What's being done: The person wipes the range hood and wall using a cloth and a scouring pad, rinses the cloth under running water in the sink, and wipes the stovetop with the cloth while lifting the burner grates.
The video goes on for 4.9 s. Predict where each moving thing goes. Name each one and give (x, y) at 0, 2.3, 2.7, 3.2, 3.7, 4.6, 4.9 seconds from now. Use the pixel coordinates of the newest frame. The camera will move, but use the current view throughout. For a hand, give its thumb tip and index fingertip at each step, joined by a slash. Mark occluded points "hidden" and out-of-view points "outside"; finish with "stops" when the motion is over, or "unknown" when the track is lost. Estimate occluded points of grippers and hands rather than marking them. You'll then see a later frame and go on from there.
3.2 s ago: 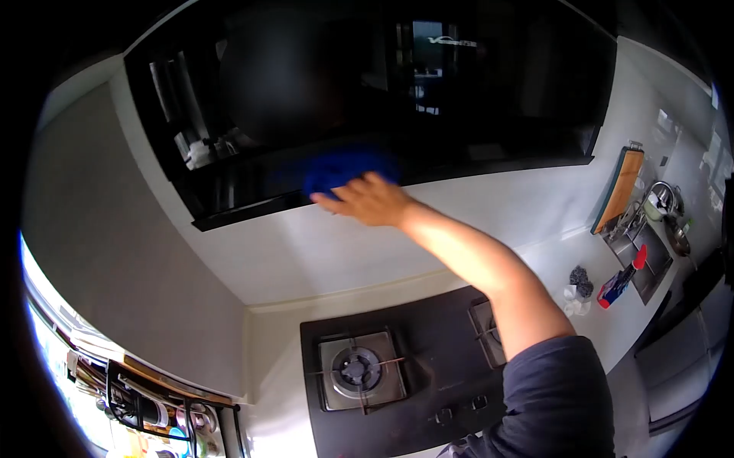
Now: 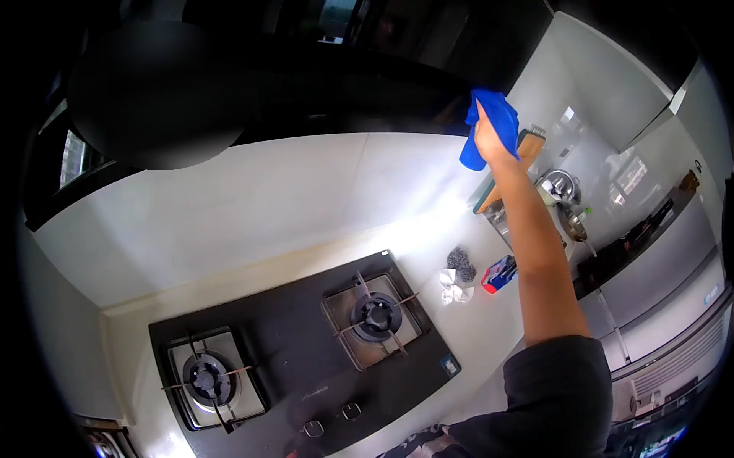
blue cloth: (491, 124) (66, 210) (491, 391) (557, 306) (542, 300) (513, 311) (513, 311)
steel wool scouring pad: (461, 264) (461, 264) (461, 264) (461, 264) (464, 267) (493, 189) (474, 136)
blue spray bottle with red trigger: (500, 274) (500, 274) (500, 274) (500, 274) (500, 274) (502, 263) (507, 216)
left hand: outside/(291, 457) outside (322, 457)/(318, 441) (455, 265)/(448, 260) (464, 252)/(458, 250) (478, 169)/(470, 163) (469, 102)/(461, 94)
right hand: (484, 121)/(483, 97) (75, 269)/(69, 260) (428, 377)/(432, 356) (522, 354)/(524, 339) (513, 337)/(514, 324) (512, 236)/(519, 223) (521, 175)/(525, 156)

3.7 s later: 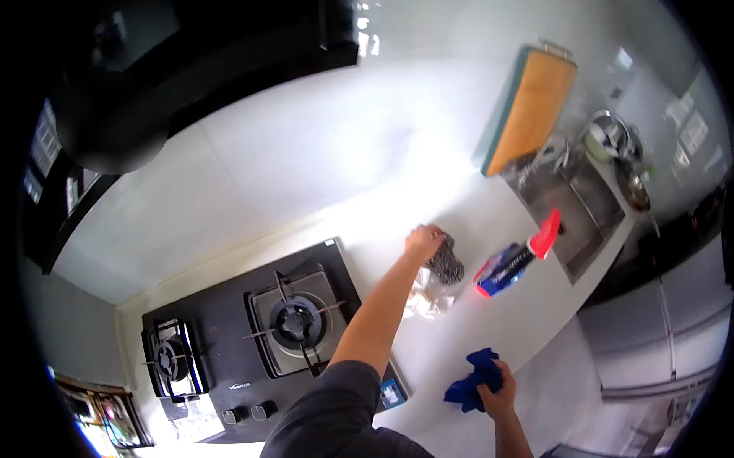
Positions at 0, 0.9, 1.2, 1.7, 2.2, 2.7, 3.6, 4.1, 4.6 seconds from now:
blue cloth: (475, 381) (444, 372) stops
steel wool scouring pad: (443, 259) (247, 183) (227, 91) (250, 68) (283, 25) (304, 12) (311, 46) (316, 45) (267, 29)
blue spray bottle with red trigger: (510, 263) (496, 259) (407, 203) (358, 161) (335, 142) (394, 261) (427, 309) (422, 324) (404, 324)
left hand: (444, 238)/(438, 234) (238, 147)/(238, 139) (231, 38)/(227, 34) (242, 28)/(243, 24) (260, 6)/(259, 14) (310, 1)/(300, 0) (305, 15)/(312, 5) (307, 21)/(315, 2) (303, 30)/outside
right hand: (479, 383)/(488, 363) (501, 221)/(514, 199) (365, 116)/(381, 66) (298, 56)/(318, 46) (288, 35)/(305, 27) (398, 171)/(411, 129) (455, 260)/(465, 230) (458, 276)/(469, 247) (450, 277)/(460, 249)

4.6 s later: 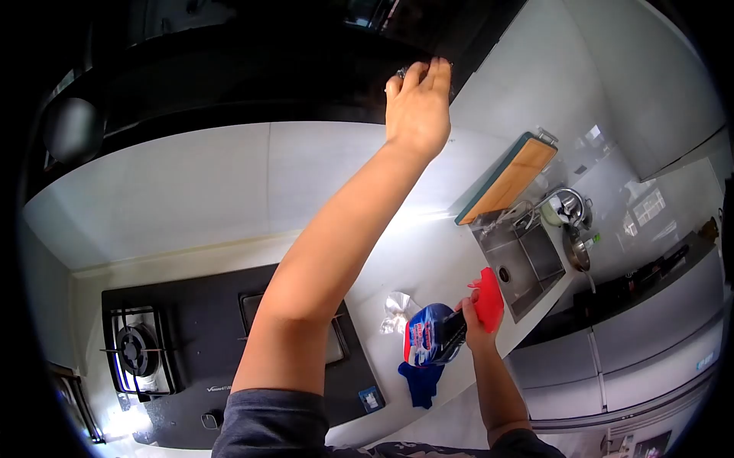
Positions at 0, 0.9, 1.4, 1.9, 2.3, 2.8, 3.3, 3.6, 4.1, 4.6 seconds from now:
blue cloth: (421, 384) (421, 384) (421, 384) (421, 384) (421, 384) (421, 384) (428, 365) (482, 263) (429, 121) (384, 95)
steel wool scouring pad: (411, 80) (423, 98) (401, 93) (404, 85) (426, 260) (376, 271) (369, 292) stops
blue spray bottle with red trigger: (445, 329) (452, 343) (457, 343) (471, 354) (487, 331) (481, 306) stops
left hand: (430, 95)/(443, 67) (430, 110)/(431, 78) (426, 105)/(427, 82) (421, 122)/(421, 114) (422, 242)/(440, 225) (369, 265)/(355, 249) (379, 311)/(359, 278) (317, 399)/(314, 373) (231, 431)/(218, 409) (200, 432)/(188, 415)
right hand: (465, 300)/(475, 282) (466, 319)/(476, 303) (473, 321)/(483, 305) (488, 327)/(499, 313) (502, 309)/(511, 298) (494, 289)/(509, 281) (421, 377)/(432, 357) (476, 270)/(499, 254) (427, 137)/(438, 116) (381, 43)/(403, 51)

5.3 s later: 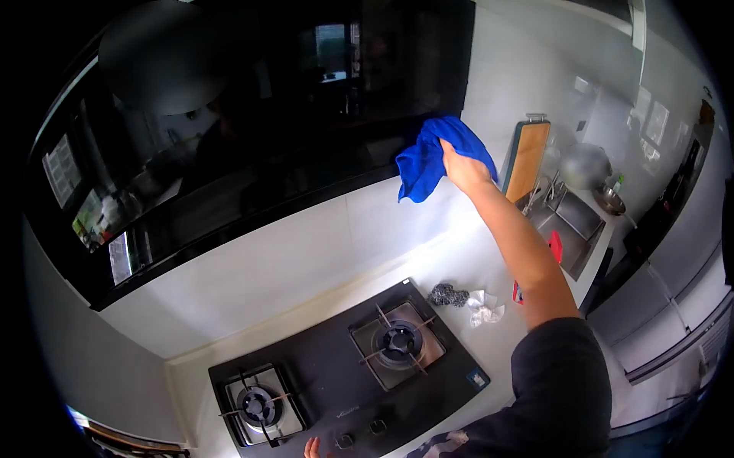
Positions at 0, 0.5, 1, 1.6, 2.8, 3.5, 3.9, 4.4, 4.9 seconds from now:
blue cloth: (438, 156) (432, 154) (438, 169) (451, 157) (433, 152) (188, 259) (113, 327) (200, 281) (117, 318)
left hand: (329, 456)/(315, 441) (352, 440)/(342, 424) (358, 447)/(348, 431) (355, 453)/(346, 439) outside outside outside outside outside
right hand: (448, 151)/(444, 134) (422, 121)/(430, 110) (451, 152)/(442, 142) (450, 134)/(464, 118) (431, 146)/(438, 127) (176, 263)/(155, 242) (120, 345)/(112, 339) (195, 269)/(197, 257) (131, 319)/(132, 314)

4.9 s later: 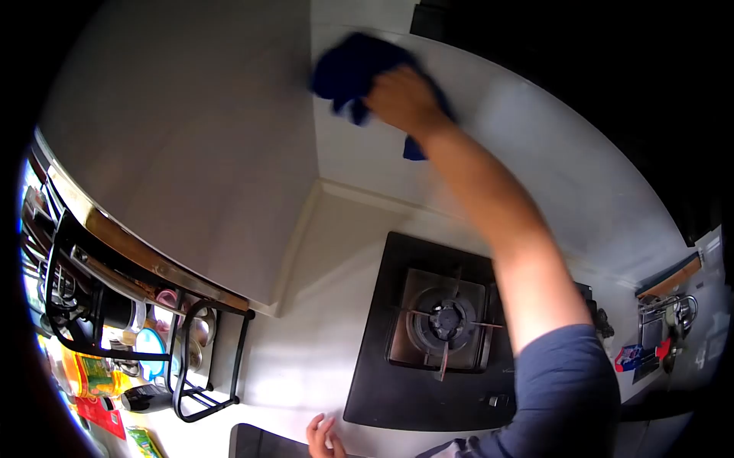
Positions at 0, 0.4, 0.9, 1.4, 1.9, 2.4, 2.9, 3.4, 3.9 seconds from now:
blue cloth: (361, 78) (460, 84) (579, 190) (347, 169) (415, 214) (462, 228) (549, 265) (534, 252) (587, 274)
left hand: (331, 435)/(330, 420) (315, 439)/(315, 427) (334, 435)/(338, 424) (320, 441)/(323, 429) (342, 436)/(346, 424) (346, 443)/(353, 429) (433, 436)/(442, 428) (459, 419)/(469, 411) (514, 408)/(523, 404)
right hand: (382, 99)/(385, 96) (423, 100)/(426, 91) (559, 187)/(561, 167) (352, 182)/(350, 177) (428, 223)/(425, 220) (474, 233)/(468, 229) (560, 262)/(558, 260) (539, 255)/(536, 251) (599, 274)/(597, 271)

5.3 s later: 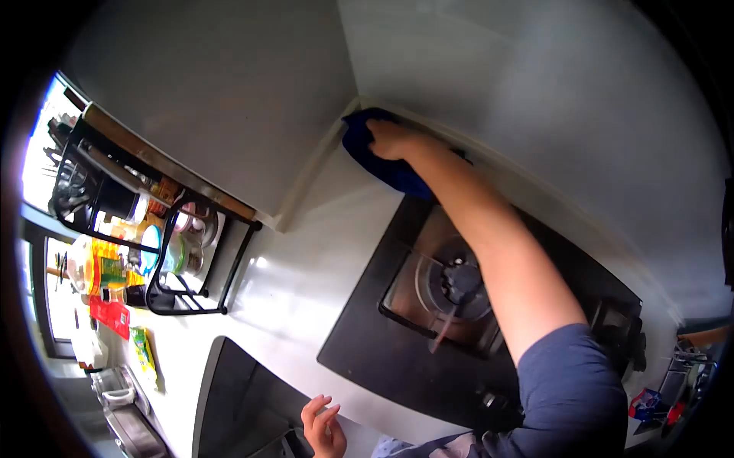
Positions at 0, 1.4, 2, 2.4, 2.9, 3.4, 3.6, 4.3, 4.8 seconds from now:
blue cloth: (376, 149) (546, 222) (638, 299) (655, 322) (617, 252) (659, 308) (655, 314) (719, 257) (717, 255)
left hand: (332, 418)/(338, 410) (404, 414)/(409, 404) (511, 429)/(519, 428) (534, 445)/(542, 442) (514, 447)/(519, 444) (528, 443)/(536, 441) (536, 444)/(544, 442) outside/(499, 455) (514, 448)/(529, 439)
right hand: (371, 140)/(370, 126) (555, 219)/(542, 207) (644, 297)/(640, 291) (663, 318)/(666, 308) (619, 255)/(615, 245) (664, 308)/(664, 300) (654, 319)/(661, 307) unknown

